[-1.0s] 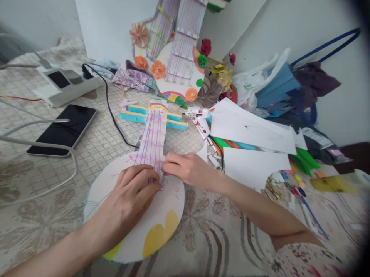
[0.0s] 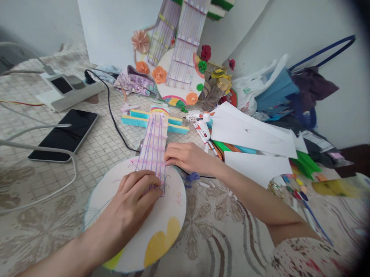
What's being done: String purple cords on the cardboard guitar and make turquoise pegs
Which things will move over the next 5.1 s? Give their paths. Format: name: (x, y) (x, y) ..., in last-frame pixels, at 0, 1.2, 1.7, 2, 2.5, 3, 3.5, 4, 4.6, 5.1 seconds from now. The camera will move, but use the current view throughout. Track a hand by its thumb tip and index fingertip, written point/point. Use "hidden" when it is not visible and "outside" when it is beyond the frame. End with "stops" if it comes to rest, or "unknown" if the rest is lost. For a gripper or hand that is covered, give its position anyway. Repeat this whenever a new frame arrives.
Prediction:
purple cord: (165, 169) (166, 152) (165, 150) stops
right hand: (165, 163)/(167, 165) (168, 140)/(168, 144) (169, 137)/(168, 138) (168, 133)/(169, 134) (166, 130)/(169, 129) (165, 131)/(169, 130) (165, 126)/(168, 129) (168, 125)/(170, 126) (167, 121)/(167, 123) (167, 123)/(167, 124)

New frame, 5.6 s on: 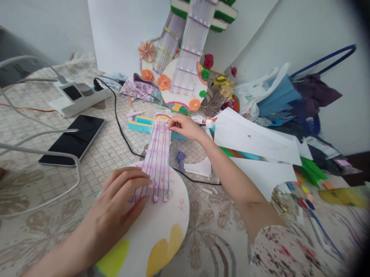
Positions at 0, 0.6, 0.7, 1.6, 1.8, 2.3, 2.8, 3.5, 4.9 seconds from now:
cardboard guitar with turquoise edges: (149, 194) (149, 194) (149, 194) (148, 190) (148, 191) (148, 191) (148, 191) (148, 191) (148, 228)
purple cord: (169, 152) (169, 152) (169, 152) (169, 150) (169, 150) (169, 150) (169, 151) (168, 150) (170, 162)
left hand: (143, 192)/(152, 185) (124, 178)/(125, 163) (127, 171)/(129, 157) (160, 138)/(171, 139) (159, 139)/(171, 139) (158, 141)/(172, 142) (159, 142)/(174, 144) (152, 133)/(152, 129) (158, 150)/(159, 147)
right hand: (171, 129)/(171, 131) (171, 129)/(170, 130) (171, 129)/(171, 130) (170, 129)/(171, 130) (170, 129)/(171, 130) (170, 128)/(171, 130) (170, 128)/(171, 130) (171, 129)/(170, 131) (173, 152)/(172, 154)

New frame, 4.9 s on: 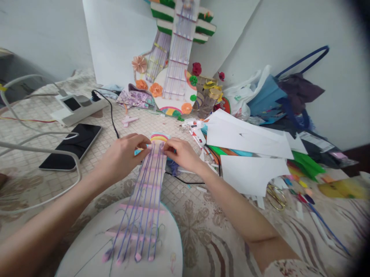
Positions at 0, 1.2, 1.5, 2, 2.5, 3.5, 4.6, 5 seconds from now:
purple cord: (163, 162) (166, 149) (173, 146) (177, 148) (167, 150) (163, 149) stops
left hand: (150, 150)/(151, 147) (162, 152)/(161, 156) (163, 151)/(161, 155) (162, 152)/(160, 156) (162, 152)/(161, 157) (161, 152)/(160, 155) (153, 149)/(159, 152) (152, 149)/(159, 148)
right hand: (165, 152)/(164, 154) (172, 148)/(170, 147) (185, 141)/(183, 137) (190, 144)/(188, 142) (172, 151)/(173, 152) (168, 147)/(168, 149) (165, 146)/(166, 147) (163, 145)/(165, 146)

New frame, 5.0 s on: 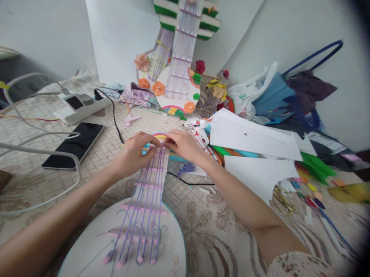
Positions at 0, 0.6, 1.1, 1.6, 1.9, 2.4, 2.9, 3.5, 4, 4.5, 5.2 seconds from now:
cardboard guitar with turquoise edges: (142, 224) (142, 223) (142, 223) (142, 223) (142, 222) (143, 214) (146, 205) (148, 203) stops
purple cord: (164, 149) (166, 150) (168, 152) (165, 153) (169, 157) stops
white hot glue gun: (198, 128) (198, 128) (198, 128) (198, 128) (198, 128) (199, 126) (193, 128) (201, 126) (202, 119) (193, 131) (191, 132)
left hand: (154, 148)/(161, 148) (160, 156)/(168, 157) (165, 158)/(168, 158) (168, 153)/(164, 155) (167, 152)/(166, 155) (166, 152)/(166, 155) stops
right hand: (165, 144)/(167, 146) (167, 145)/(169, 147) (170, 146)/(175, 150) (166, 151)/(170, 154) (171, 161)/(173, 163) (197, 137)/(201, 138) (196, 144)/(200, 145) (200, 137)/(203, 139) (199, 129)/(202, 134) (193, 146)/(198, 151) (190, 144)/(195, 151)

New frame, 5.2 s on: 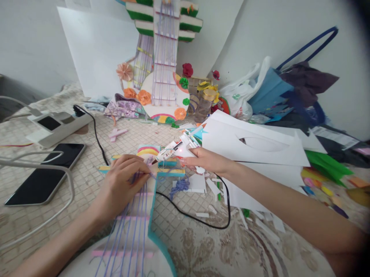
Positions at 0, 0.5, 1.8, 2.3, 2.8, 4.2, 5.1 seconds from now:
purple cord: (154, 177) (155, 177) (154, 177) (153, 175) (155, 169) (154, 163) (154, 161)
white hot glue gun: (178, 147) (179, 147) (188, 138) stops
left hand: (150, 173)/(149, 174) (150, 173)/(151, 174) (149, 172)/(149, 175) (150, 173)/(150, 174) (150, 172)/(150, 175) (151, 171)/(154, 165) (152, 172)/(154, 164)
right hand: (179, 160)/(186, 167) (181, 161)/(190, 167) (196, 146)/(197, 146) (156, 179)/(159, 180) (157, 164)/(160, 166) (155, 158)/(156, 161) (153, 157)/(156, 160)

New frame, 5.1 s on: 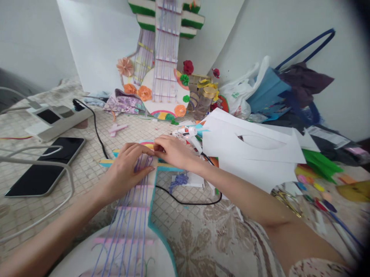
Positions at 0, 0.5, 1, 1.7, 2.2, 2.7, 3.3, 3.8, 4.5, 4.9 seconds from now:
right hand: (153, 151)/(156, 154) (154, 150)/(158, 154) (156, 151)/(154, 150) (160, 158)/(153, 160) (158, 156)/(151, 158) (158, 158)/(156, 163) (159, 155)/(157, 160) (160, 153)/(157, 151) (156, 148)/(154, 151) (154, 149)/(152, 152)

